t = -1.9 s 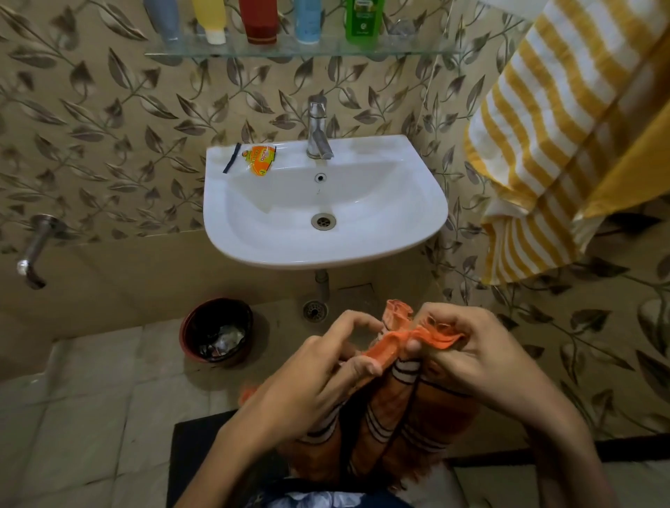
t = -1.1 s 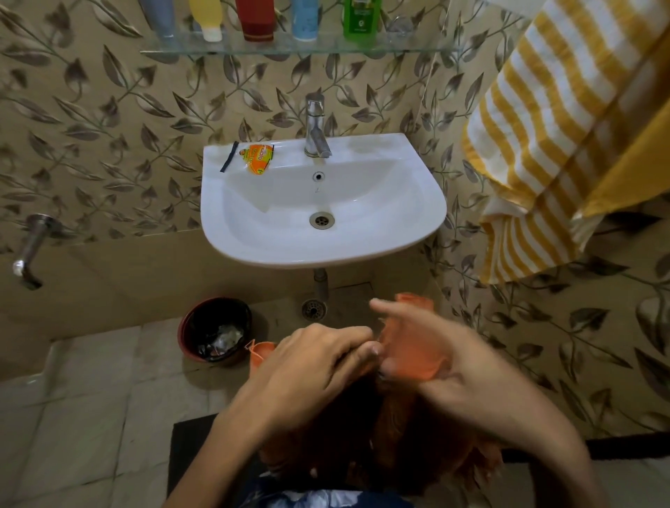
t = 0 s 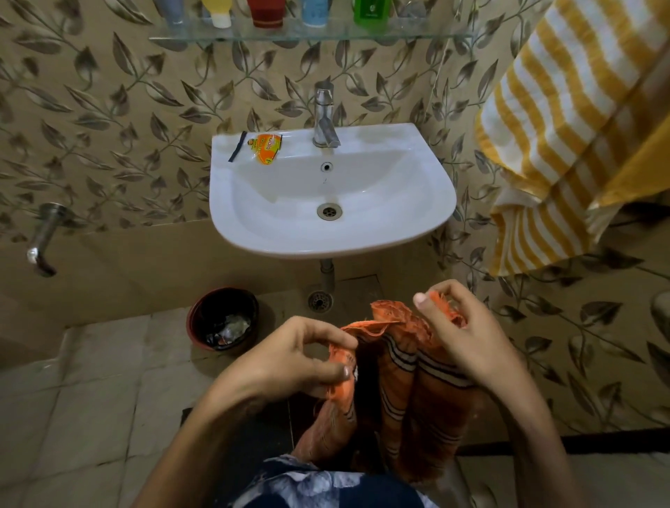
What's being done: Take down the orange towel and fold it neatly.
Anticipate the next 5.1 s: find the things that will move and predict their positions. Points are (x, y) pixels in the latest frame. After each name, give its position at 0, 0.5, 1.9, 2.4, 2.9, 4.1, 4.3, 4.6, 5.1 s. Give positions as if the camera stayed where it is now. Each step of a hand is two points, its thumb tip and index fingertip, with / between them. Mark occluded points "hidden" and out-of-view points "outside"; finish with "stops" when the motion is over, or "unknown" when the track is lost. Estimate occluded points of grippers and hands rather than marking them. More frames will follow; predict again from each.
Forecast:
orange plaid towel: (403, 393) (380, 391) (375, 387) (387, 351) (381, 300) (393, 359) (367, 344) (351, 332) (347, 328)
left hand: (347, 370)/(362, 348) (377, 397)/(368, 341) (333, 383)/(330, 363) (269, 328)/(269, 326) (240, 252)/(245, 241) (364, 330)/(380, 346) (354, 315)/(380, 319) (322, 306)/(348, 295) (341, 294)/(343, 258)
right hand: (417, 296)/(422, 310) (388, 341)/(399, 336) (428, 324)/(424, 329) (499, 280)/(510, 236) (533, 234)/(528, 232) (435, 256)/(426, 256) (457, 236)/(451, 229) (454, 229)/(471, 217) (347, 344)/(349, 291)

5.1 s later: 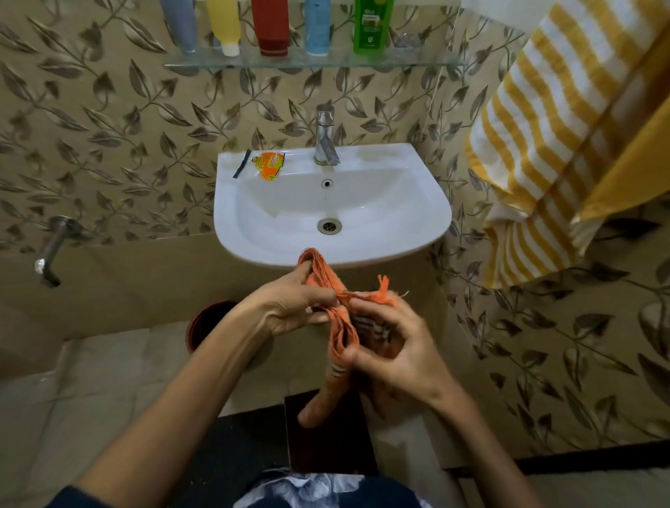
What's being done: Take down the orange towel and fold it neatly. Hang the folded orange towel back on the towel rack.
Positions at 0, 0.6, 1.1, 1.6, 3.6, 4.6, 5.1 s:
orange plaid towel: (343, 335) (326, 362) (359, 323) (356, 334) hidden outside outside
left hand: (338, 302)/(341, 268) (284, 295)/(283, 277) (296, 281)/(302, 277) (294, 256)/(293, 233) unknown
right hand: (343, 349)/(345, 299) (372, 299)/(358, 284) (409, 269)/(407, 254) (421, 259)/(423, 244) unknown

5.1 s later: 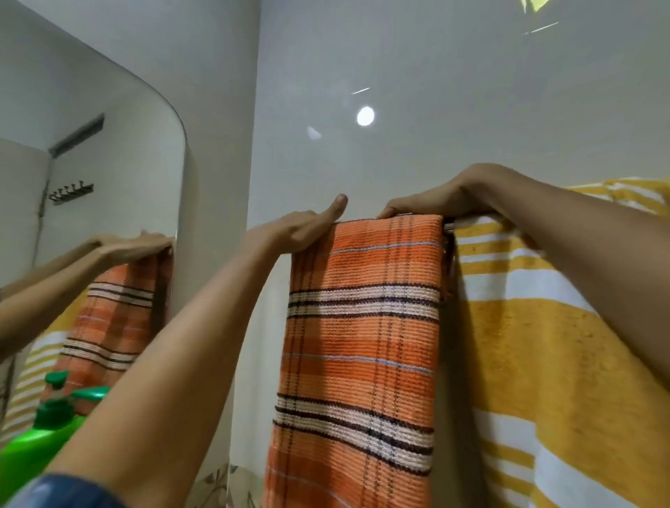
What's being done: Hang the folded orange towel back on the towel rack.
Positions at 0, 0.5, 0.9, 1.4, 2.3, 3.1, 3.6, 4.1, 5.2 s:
orange plaid towel: (358, 361) (354, 387) (390, 389) (360, 387) (392, 396) (376, 398) (358, 362) (355, 345) (401, 380)
yellow and white striped towel: (560, 361) (560, 361) (560, 361) (560, 361) (560, 361) (560, 361) (560, 361) (560, 361) (647, 420)
left hand: (349, 193)/(333, 245) (325, 186)/(322, 200) (329, 215)/(327, 216) (320, 222)/(324, 219) (332, 202)/(327, 200) (335, 230)/(339, 245) (338, 220)/(328, 237) (337, 205)/(330, 230) (466, 221)/(469, 207)

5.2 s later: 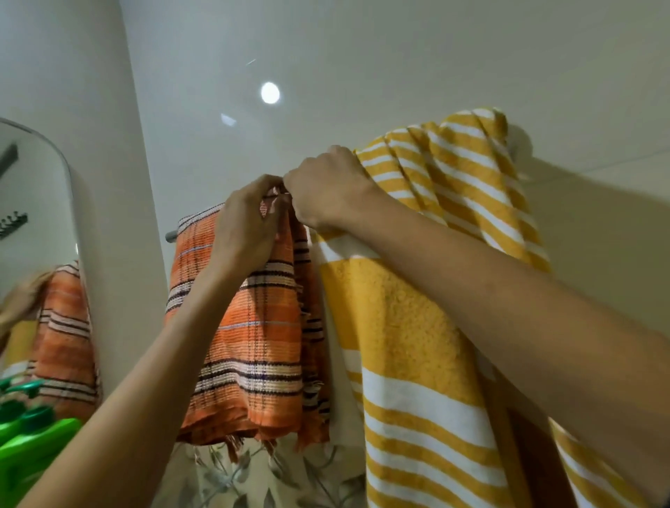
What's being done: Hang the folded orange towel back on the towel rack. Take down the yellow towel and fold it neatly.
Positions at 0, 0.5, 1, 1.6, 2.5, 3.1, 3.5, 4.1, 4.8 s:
orange plaid towel: (251, 325) (233, 299) (260, 331) hidden hidden hidden hidden hidden hidden
yellow and white striped towel: (429, 314) (430, 344) (432, 383) outside outside hidden hidden hidden hidden
left hand: (281, 193)/(287, 180) (322, 203)/(307, 180) (393, 266)/(396, 227) outside unknown

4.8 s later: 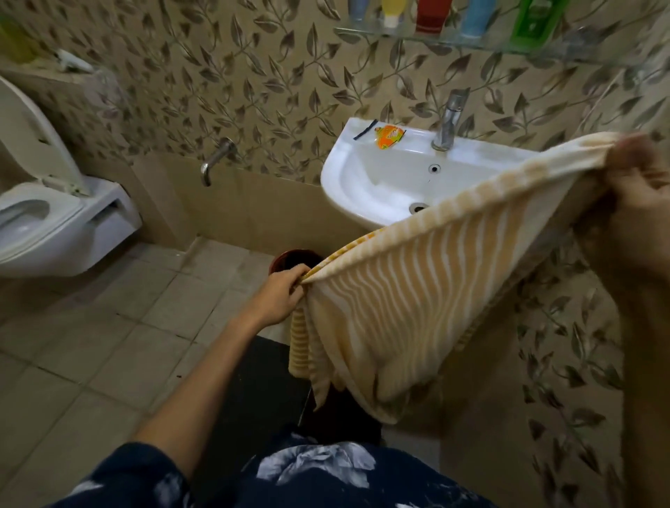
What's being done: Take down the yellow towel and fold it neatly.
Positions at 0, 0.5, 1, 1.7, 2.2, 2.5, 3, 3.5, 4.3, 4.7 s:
yellow and white striped towel: (429, 278) hidden hidden hidden hidden (295, 317) (283, 332) (274, 316) (295, 303) (295, 328)

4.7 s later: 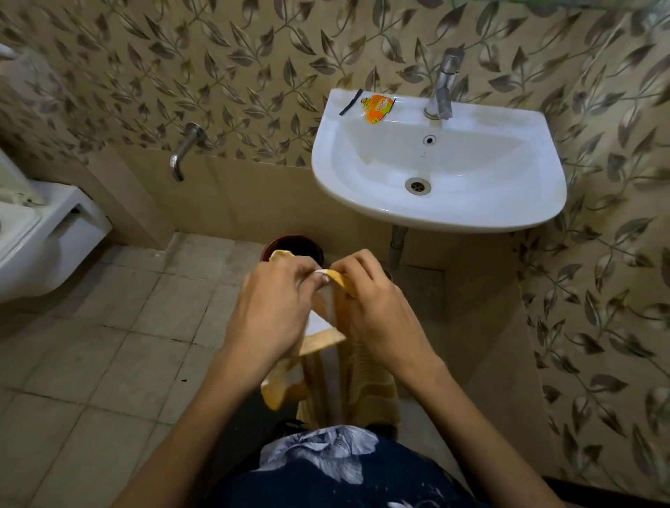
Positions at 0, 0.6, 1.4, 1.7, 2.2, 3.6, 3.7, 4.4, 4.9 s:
yellow and white striped towel: (330, 361) (331, 328) (353, 324) (365, 343) (356, 322) (348, 328) (348, 329) (361, 370) (366, 371)
left hand: (324, 263)/(330, 272) (338, 303)/(336, 232) (309, 264)/(296, 224) (366, 280)/(359, 279) (348, 292)/(344, 234) (322, 263)/(310, 286) (319, 267)/(308, 287) (363, 297)/(359, 289) (351, 290)/(356, 289)
right hand: (323, 293)/(326, 272) (360, 278)/(368, 297) (408, 276)/(410, 288) (365, 278)/(364, 282) (391, 272)/(399, 296) (410, 309)/(405, 313) (415, 304)/(416, 320) (365, 289)/(360, 291) (355, 337)/(347, 302)

